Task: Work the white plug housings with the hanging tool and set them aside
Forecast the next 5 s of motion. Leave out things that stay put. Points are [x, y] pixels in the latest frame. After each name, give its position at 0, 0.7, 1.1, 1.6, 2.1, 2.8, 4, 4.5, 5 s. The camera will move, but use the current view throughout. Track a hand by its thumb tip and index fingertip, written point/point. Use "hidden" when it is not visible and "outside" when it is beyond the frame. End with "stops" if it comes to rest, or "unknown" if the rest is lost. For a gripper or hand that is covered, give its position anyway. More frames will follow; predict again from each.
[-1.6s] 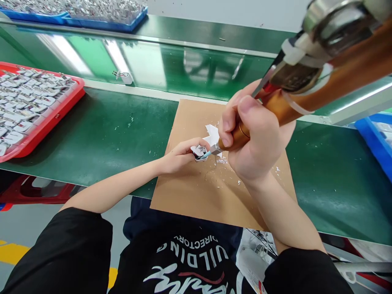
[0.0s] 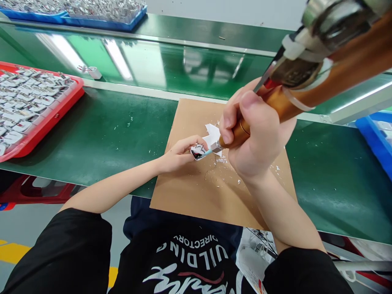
orange hanging glue dispenser: [309, 88] [306, 89] [306, 89] hidden hidden [381, 77] [348, 75] [360, 70] [357, 70]
white plug housing with wires: [198, 151] [197, 152] [197, 151] [185, 106] [184, 87] [134, 77] stops
left hand: [195, 159]/[204, 153] [196, 160]/[202, 153] [194, 160]/[203, 153] [193, 113]/[189, 103] [186, 90]/[182, 74] [192, 117]/[195, 114] stops
right hand: [257, 74]/[243, 109] [255, 73]/[247, 115] [256, 76]/[241, 109] [251, 75]/[245, 99] [249, 79]/[240, 99] [292, 100]/[285, 102] [261, 118]/[257, 115] [259, 120]/[255, 119] [265, 118]/[257, 122]

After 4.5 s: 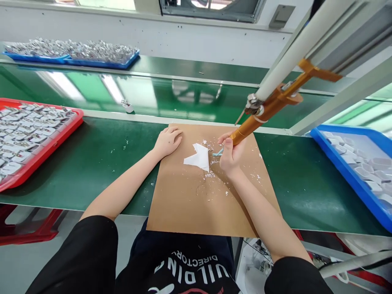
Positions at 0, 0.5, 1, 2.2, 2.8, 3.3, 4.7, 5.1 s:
orange hanging glue dispenser: [266, 112] [276, 103] [279, 105] [264, 96] [262, 108] stops
white wiping cloth: [198, 158] [198, 158] [198, 158] [198, 158] [198, 158] [199, 167] [204, 196] [201, 202]
left hand: [180, 137]/[182, 132] [181, 136]/[183, 132] [179, 135]/[179, 129] [194, 165]/[195, 152] [189, 158]/[193, 150] [199, 170]/[200, 172] [205, 205]/[212, 198] [192, 188]/[185, 197]
right hand: [228, 138]/[227, 137] [234, 136]/[230, 139] [234, 136]/[230, 138] [220, 140]/[221, 136] [213, 165]/[215, 172] [201, 183]/[202, 173] [200, 193]/[202, 194] [214, 187]/[208, 188]

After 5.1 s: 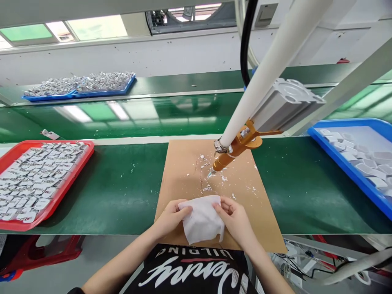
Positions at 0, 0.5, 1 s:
white wiping cloth: [203, 219] [200, 196] [200, 183]
left hand: [194, 205]/[189, 214] [192, 186]/[192, 179] [192, 206]/[199, 198]
right hand: [213, 203]/[210, 203] [216, 187]/[216, 176] [213, 200]/[207, 194]

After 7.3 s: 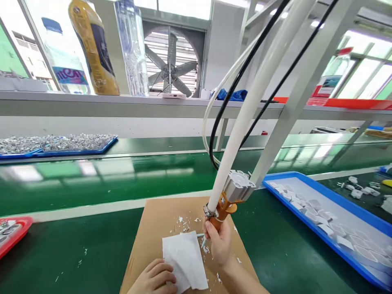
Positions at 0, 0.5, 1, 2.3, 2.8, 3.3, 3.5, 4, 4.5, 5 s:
orange hanging glue dispenser: [222, 211] [223, 210] [224, 209] [207, 210] [200, 211] [213, 202] [215, 205] [209, 209] [219, 208] [213, 226]
white plug housing with wires: hidden hidden hidden [237, 193] [224, 190] [195, 212] [177, 246] [160, 265] [161, 268] [175, 289]
right hand: [207, 218]/[205, 219] [209, 221]/[207, 222] [209, 219]/[209, 221] [199, 227]/[195, 224] [198, 229]/[196, 225] [201, 220]/[197, 216] [198, 221]/[197, 217] [183, 231]/[180, 228] [195, 227]/[193, 224] [184, 253]/[183, 247]

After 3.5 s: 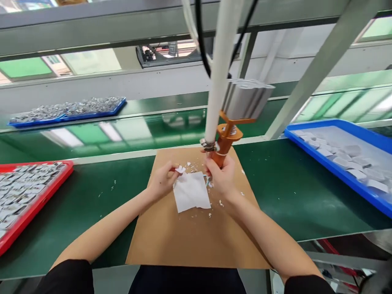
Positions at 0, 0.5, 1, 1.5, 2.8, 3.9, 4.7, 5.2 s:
orange hanging glue dispenser: [224, 142] [214, 141] [227, 140] [217, 150] [212, 154] [217, 154] stops
white plug housing with wires: [180, 171] [164, 183] [165, 185] [182, 203] stops
left hand: [178, 170]/[179, 169] [175, 189]/[184, 182] [183, 190]/[186, 174] [196, 210]/[196, 197] [198, 208]/[194, 199] [197, 212]/[195, 200] stops
right hand: [204, 157]/[204, 155] [188, 163]/[184, 160] [200, 160]/[199, 158] [186, 175]/[186, 173] [185, 174]/[191, 174] [188, 172]/[194, 171] stops

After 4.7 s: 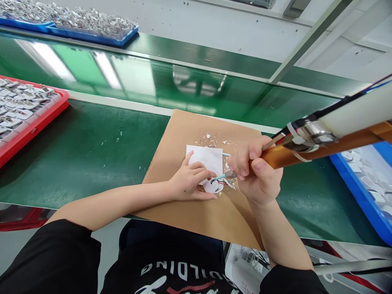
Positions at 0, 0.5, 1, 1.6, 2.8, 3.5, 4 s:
orange hanging glue dispenser: [322, 145] [321, 145] [319, 143] [318, 149] [302, 121] stops
white plug housing with wires: [213, 185] [212, 185] [211, 184] [199, 167] [197, 161] stops
left hand: [218, 198]/[214, 178] [218, 197]/[214, 178] [215, 192]/[212, 178] [202, 172]/[204, 163] [197, 168]/[201, 155] stops
right hand: [253, 156]/[253, 158] [254, 156]/[252, 157] [255, 153]/[251, 152] [259, 163]/[247, 154] [206, 154]/[204, 154] [204, 158]/[201, 156] [205, 154]/[204, 154]

